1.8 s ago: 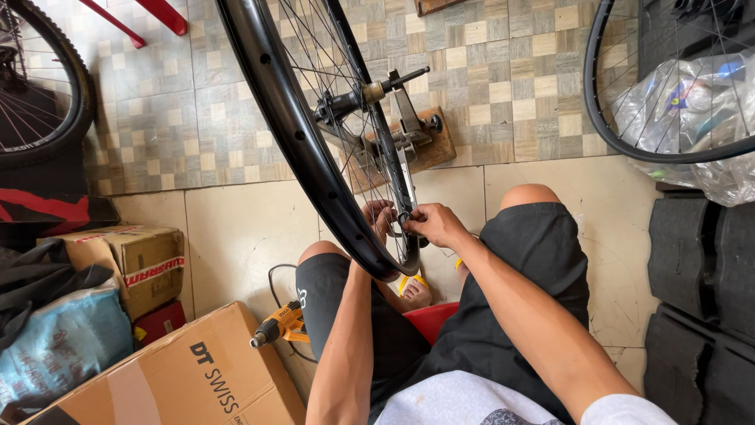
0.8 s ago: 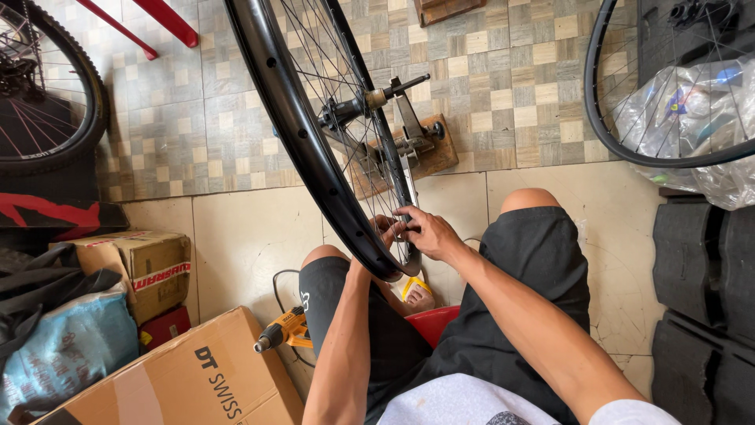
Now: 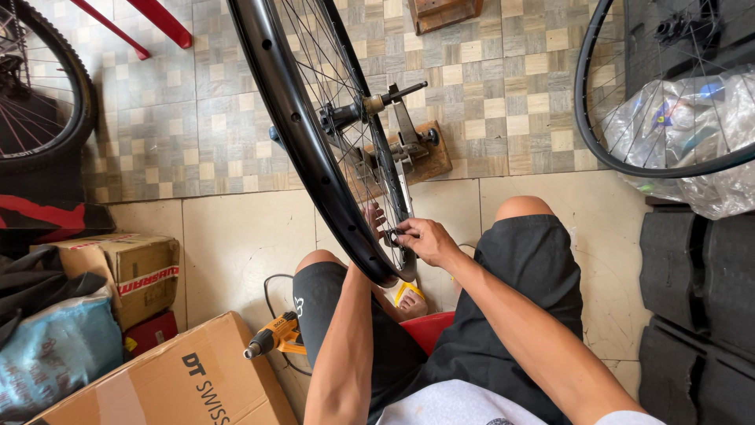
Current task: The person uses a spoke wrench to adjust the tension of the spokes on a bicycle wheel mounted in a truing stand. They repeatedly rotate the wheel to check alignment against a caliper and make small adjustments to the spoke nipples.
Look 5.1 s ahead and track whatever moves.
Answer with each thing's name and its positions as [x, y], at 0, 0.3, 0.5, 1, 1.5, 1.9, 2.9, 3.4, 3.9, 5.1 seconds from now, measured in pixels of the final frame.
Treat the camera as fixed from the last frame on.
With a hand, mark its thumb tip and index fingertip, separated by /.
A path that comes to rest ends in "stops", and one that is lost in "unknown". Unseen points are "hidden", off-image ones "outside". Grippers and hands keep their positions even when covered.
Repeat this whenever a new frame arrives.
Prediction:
small black spoke wrench: [394, 236] [434, 194] [426, 201] [404, 225] [412, 230] [408, 230] [399, 233] [423, 204] [406, 227] [413, 228]
left hand: [370, 206]/[375, 205] [389, 202]/[388, 196] [392, 205]/[392, 201] [393, 212]/[394, 211] [403, 221]/[390, 231] [401, 220]/[391, 229] [382, 205]/[377, 198] [388, 203]/[388, 195] [390, 210]/[389, 207] [408, 226]/[390, 237]
right hand: [399, 237]/[398, 228] [425, 201]/[429, 198] [422, 206]/[429, 204] [404, 232]/[412, 230] [406, 239]/[405, 227] [401, 243]/[401, 217] [403, 235]/[405, 227] [421, 211]/[426, 209] [407, 233]/[411, 230] [410, 238]/[405, 222]

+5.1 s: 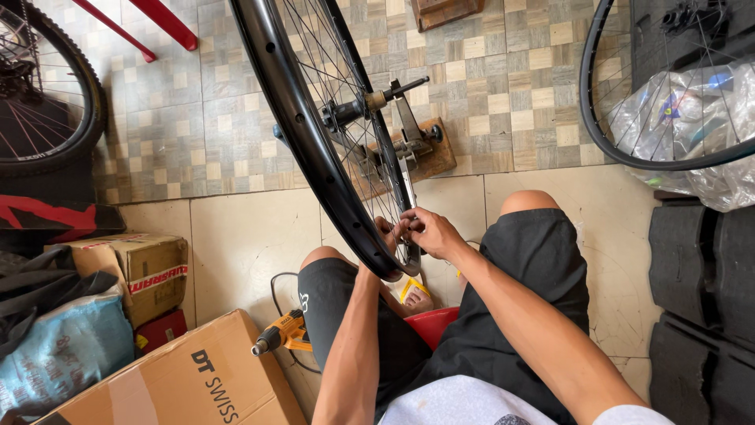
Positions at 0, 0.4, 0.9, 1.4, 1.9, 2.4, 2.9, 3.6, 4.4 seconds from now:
black spoked bicycle wheel: [347, 112] [348, 110] [375, 99] [395, 92] [396, 91] [384, 94] [363, 102] stops
small black spoke wrench: [412, 224] [403, 225] hidden hidden hidden [456, 199] stops
left hand: [407, 222]/[389, 233] [375, 216]/[381, 212] [395, 200]/[387, 188] [401, 187]/[391, 183] [397, 184]/[394, 174] [393, 190]/[393, 194] [375, 186]/[379, 199] [378, 193]/[389, 204] [365, 190]/[368, 183]
right hand: [408, 234]/[404, 218] [408, 232]/[408, 224] [424, 213]/[423, 207] [446, 199]/[447, 194] [442, 200]/[445, 195] [443, 198]/[444, 194] [441, 199]/[443, 197] stops

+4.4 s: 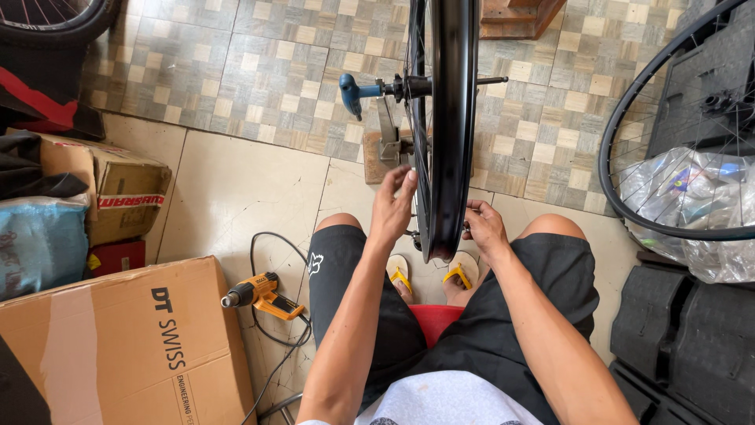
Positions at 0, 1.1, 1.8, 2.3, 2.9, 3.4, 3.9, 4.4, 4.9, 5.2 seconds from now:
black spoked bicycle wheel: [442, 86] [443, 85] [441, 85] [440, 84] [432, 85] [410, 89] [394, 93] stops
small black spoke wrench: [473, 209] [474, 211] [472, 211] [473, 211] [467, 211] [460, 210] stops
left hand: [413, 172]/[410, 168] [420, 169]/[419, 173] [404, 144]/[408, 140] [403, 173]/[400, 175] [417, 185]/[404, 174] [413, 185]/[414, 188] [386, 181]/[393, 188] [411, 190]/[405, 183] [382, 181]/[388, 183] [406, 190]/[397, 183]
right hand: [461, 209]/[461, 207] [461, 209]/[461, 207] [458, 209]/[459, 207] [458, 208]/[459, 208] [457, 209]/[457, 207] [451, 208]/[450, 205] stops

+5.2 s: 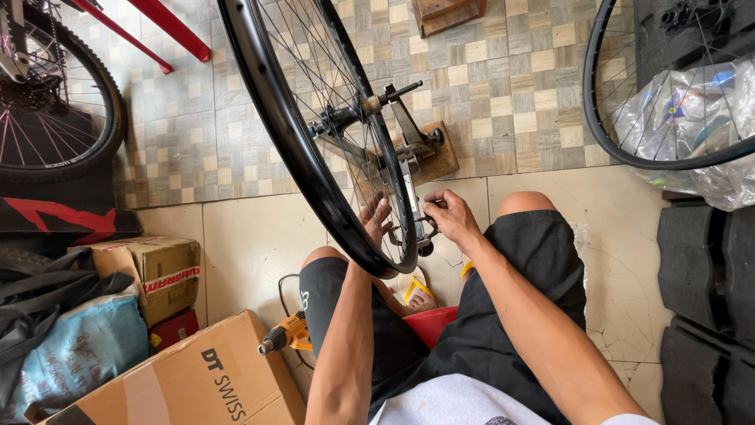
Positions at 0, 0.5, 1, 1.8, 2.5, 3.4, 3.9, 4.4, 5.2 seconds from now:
left hand: [382, 201]/[379, 195] [362, 201]/[378, 199] [377, 204]/[384, 201] [378, 200]/[377, 192] [371, 196]/[366, 194] [372, 198]/[371, 195] [361, 199]/[375, 198] [376, 205]/[378, 202] [375, 206]/[374, 203]
right hand: [426, 205]/[425, 202] [425, 206]/[426, 202] [424, 206]/[425, 202] [424, 208]/[425, 203] [423, 210]/[424, 205] [422, 212]/[425, 206] [422, 211]/[425, 204] [422, 212]/[425, 206] [419, 221]/[426, 205]

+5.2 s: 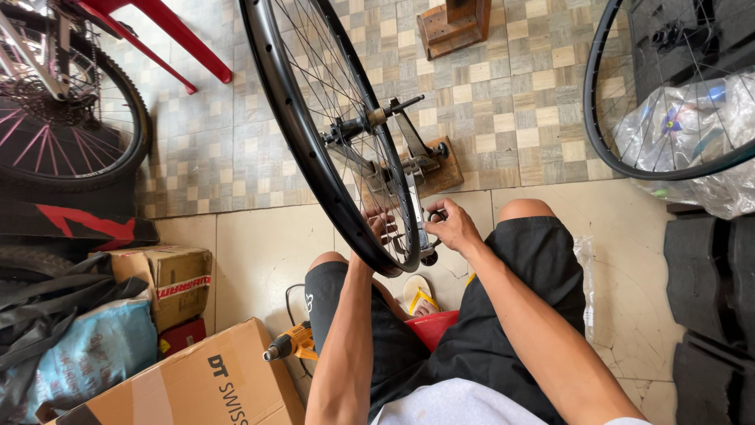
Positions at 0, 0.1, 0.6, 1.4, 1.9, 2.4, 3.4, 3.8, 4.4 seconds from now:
black spoked bicycle wheel: [352, 128] [349, 125] [358, 124] [385, 121] [360, 123] stops
small black spoke wrench: [436, 216] [436, 216] [438, 211] [444, 222] [409, 225] [409, 229] [412, 230] stops
left hand: [384, 213]/[383, 211] [383, 211]/[383, 209] [397, 220]/[400, 212] [398, 216]/[396, 210] [400, 219]/[397, 218] [401, 221]/[398, 223] [406, 231]/[400, 238] [409, 225]/[399, 236] [410, 227]/[399, 233]
right hand: [425, 226]/[432, 211] [425, 229]/[430, 213] [430, 212]/[428, 212] [430, 226]/[432, 220] [413, 231]/[414, 228] [408, 240]/[411, 223] [408, 236]/[399, 212] [406, 240]/[401, 211] [410, 239]/[405, 210]

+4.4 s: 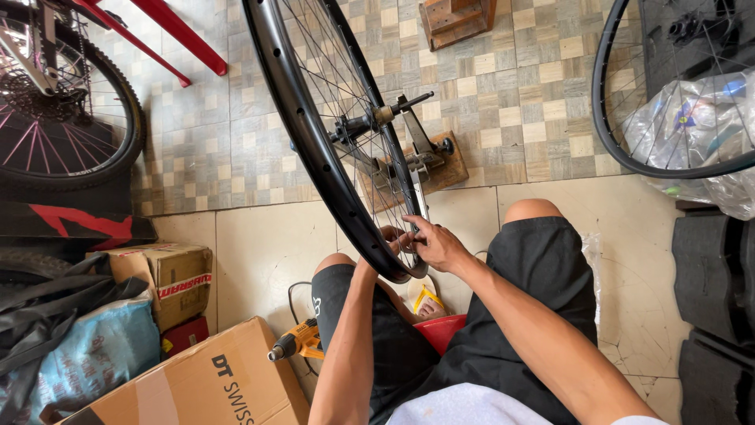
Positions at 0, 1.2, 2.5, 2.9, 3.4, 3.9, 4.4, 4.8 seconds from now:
black spoked bicycle wheel: [356, 125] [352, 128] [381, 111] [389, 107] [388, 108] [380, 108] [355, 116] [341, 125]
small black spoke wrench: [416, 238] [412, 237] [456, 213] [460, 217] [460, 220] stops
left hand: [410, 230]/[398, 236] [405, 223]/[396, 242] [400, 197]/[395, 186] [403, 198]/[400, 190] [403, 199]/[403, 194] [393, 196]/[395, 199] [349, 175]/[376, 185] [315, 128]/[335, 116]
right hand: [411, 245]/[405, 214] [408, 248]/[409, 212] [455, 202]/[452, 191] [448, 202]/[451, 195] [450, 205]/[453, 198] [452, 207]/[453, 199] stops

